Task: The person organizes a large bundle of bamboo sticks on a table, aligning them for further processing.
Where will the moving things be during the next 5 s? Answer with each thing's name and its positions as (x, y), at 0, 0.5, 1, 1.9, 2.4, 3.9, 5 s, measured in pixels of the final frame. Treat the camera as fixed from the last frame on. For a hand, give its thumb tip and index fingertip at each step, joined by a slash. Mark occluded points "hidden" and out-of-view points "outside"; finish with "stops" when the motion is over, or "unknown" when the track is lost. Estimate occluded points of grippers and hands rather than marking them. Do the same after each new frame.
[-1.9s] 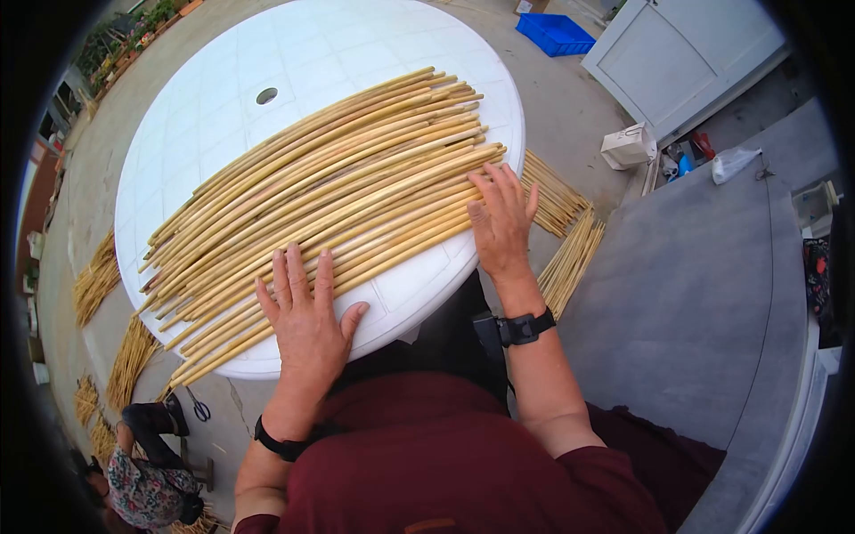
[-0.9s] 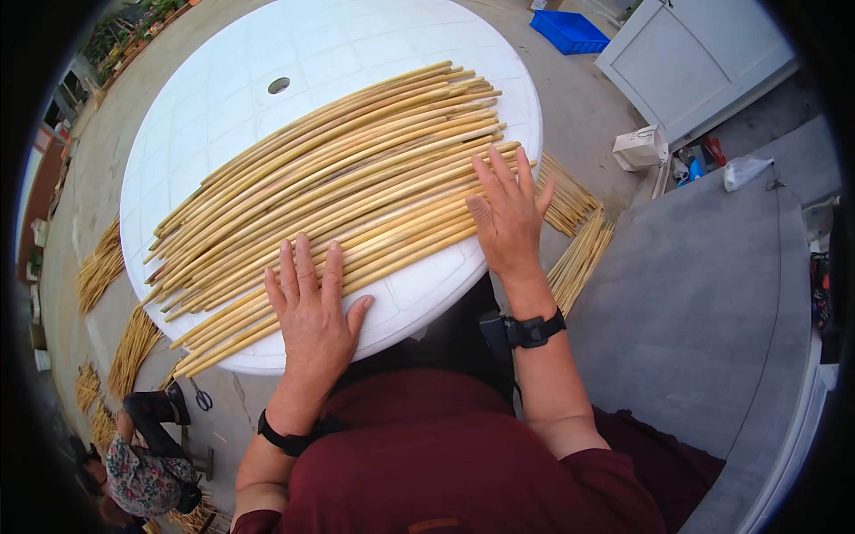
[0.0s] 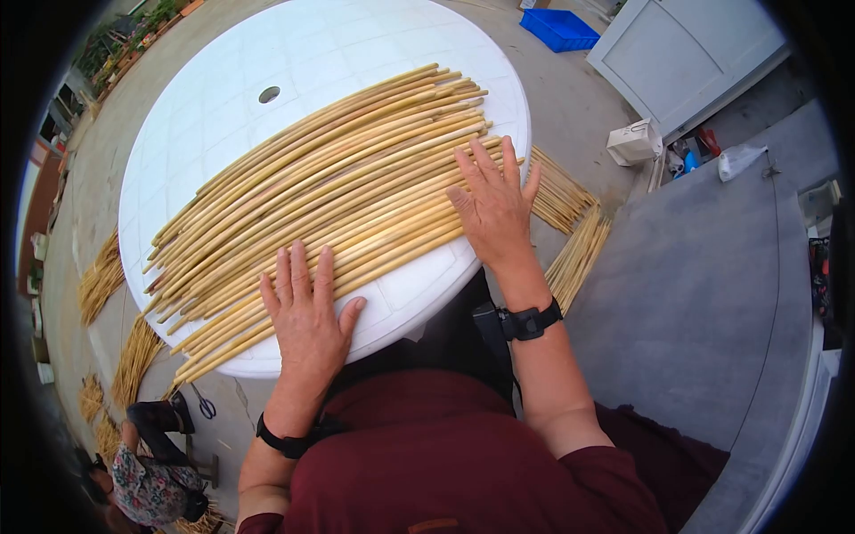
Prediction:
left hand: (358, 299)/(322, 249) (345, 283)/(292, 234) (351, 288)/(301, 232) unknown
right hand: (447, 189)/(462, 156) (443, 197)/(454, 165) (445, 200)/(456, 151) (760, 489)/(682, 520) (743, 517)/(675, 529) (487, 153)/(480, 143) (467, 177)/(468, 149)

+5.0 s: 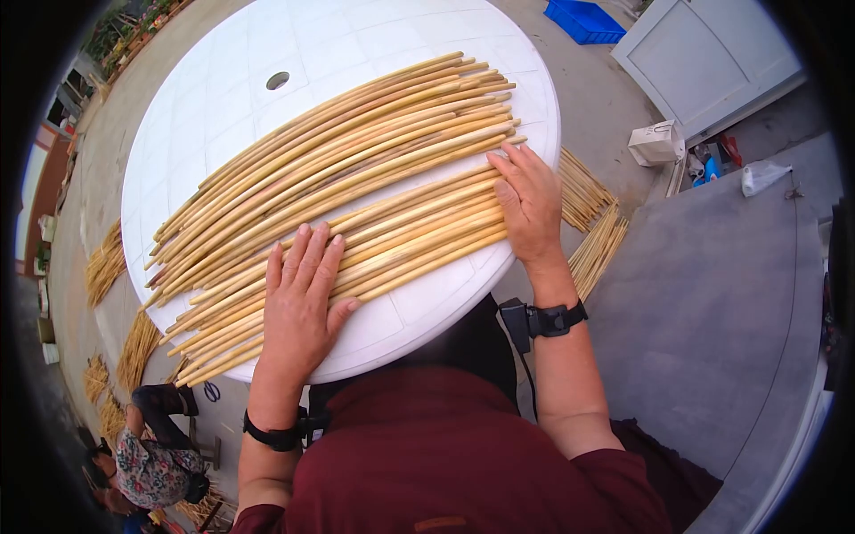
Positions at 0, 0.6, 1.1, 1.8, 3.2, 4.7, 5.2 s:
left hand: (363, 304)/(334, 237) (355, 278)/(312, 219) (322, 246)/(286, 201) (351, 270)/(316, 217) (353, 265)/(316, 214) (349, 260)/(311, 209) (337, 255)/(299, 211)
right hand: (494, 185)/(495, 153) (479, 182)/(499, 146) (481, 181)/(507, 134) (484, 183)/(500, 152) (489, 182)/(499, 148) (454, 165)/(475, 130) (456, 154)/(473, 140)

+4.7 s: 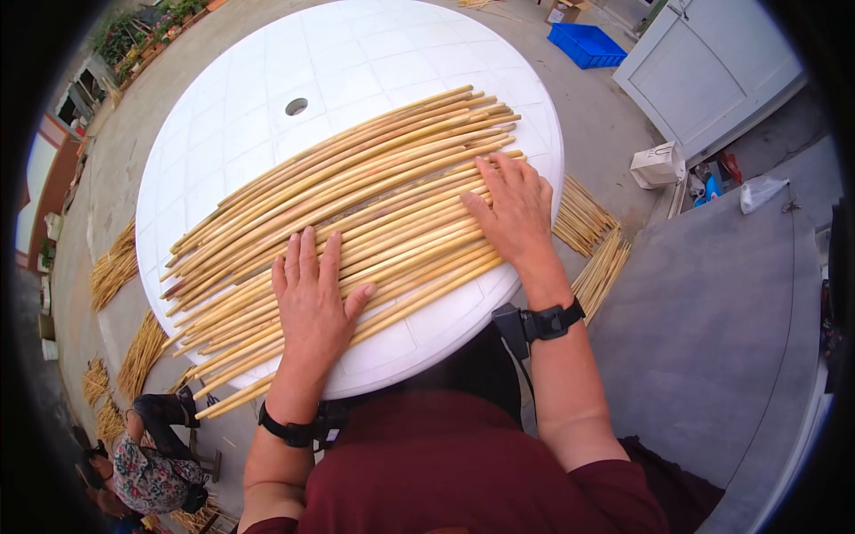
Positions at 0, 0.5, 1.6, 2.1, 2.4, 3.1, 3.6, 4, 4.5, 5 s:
bundle of bamboo sticks: (358, 230) (357, 235) (348, 233) (345, 229) (349, 224) (327, 209) (328, 206) (349, 210) (368, 210) (374, 209)
left hand: (367, 284)/(332, 234) (356, 279)/(320, 236) (346, 272)/(311, 232) (345, 266)/(304, 223) (350, 268)/(312, 221) (352, 269)/(319, 220) (354, 275)/(314, 221) (354, 275)/(315, 219) (373, 244)/(340, 202) (358, 226)/(326, 192)
right hand: (465, 196)/(484, 163) (467, 186)/(482, 172) (422, 175)/(416, 175) (511, 164)/(506, 151) (445, 179)/(451, 151) (415, 208)/(421, 178) (414, 215)/(412, 177) (409, 216)/(416, 175) (522, 151)/(518, 138) (545, 124)/(518, 120)

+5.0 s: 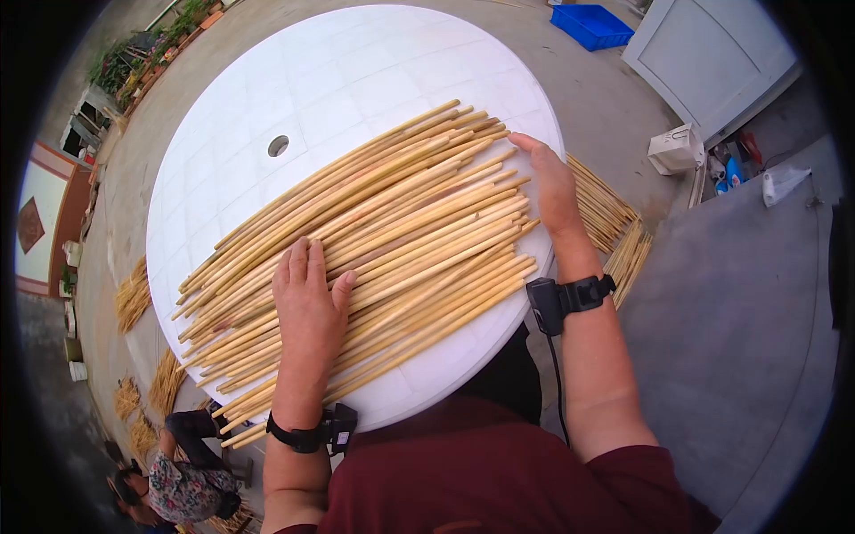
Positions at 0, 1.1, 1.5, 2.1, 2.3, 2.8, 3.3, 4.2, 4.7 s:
bundle of bamboo sticks: (361, 260) (357, 261) (357, 260) (357, 263) (358, 263) (357, 265) (359, 263) (352, 281) (344, 282)
single bamboo stick: hidden hidden hidden hidden hidden hidden hidden (499, 110) (311, 357)
left hand: (348, 275)/(313, 243) (369, 261)/(342, 227) (367, 261)/(332, 228) (429, 246)/(408, 202) (393, 229)/(363, 187) (321, 233)/(316, 220) (305, 236)/(305, 225) (396, 407)/(382, 337) (348, 402)/(358, 384)
right hand: (540, 144)/(513, 138) (505, 161)/(492, 151) (503, 168)/(488, 161) (510, 161)/(514, 142) (511, 150)/(527, 128) (510, 156)/(511, 145) (512, 158)/(513, 146) (512, 232)/(501, 224) (458, 352)/(452, 343)

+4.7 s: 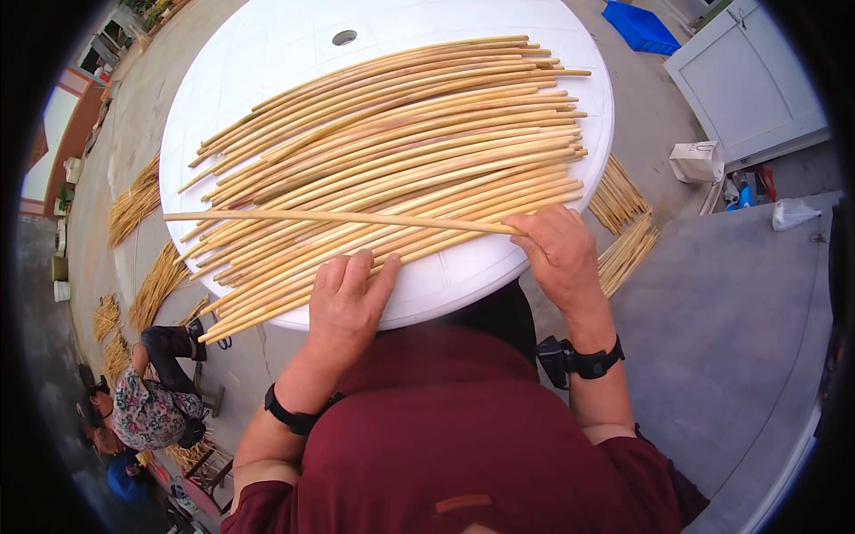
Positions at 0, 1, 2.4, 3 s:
single bamboo stick: (350, 218) (355, 292) (359, 284) (367, 229)
left hand: (374, 284)/(395, 258) (272, 316)/(301, 336) (344, 356)/(363, 335) (343, 275)/(369, 263)
right hand: (513, 235)/(512, 221) (497, 253)/(497, 241) (539, 249)/(541, 239) (528, 221)/(533, 210)

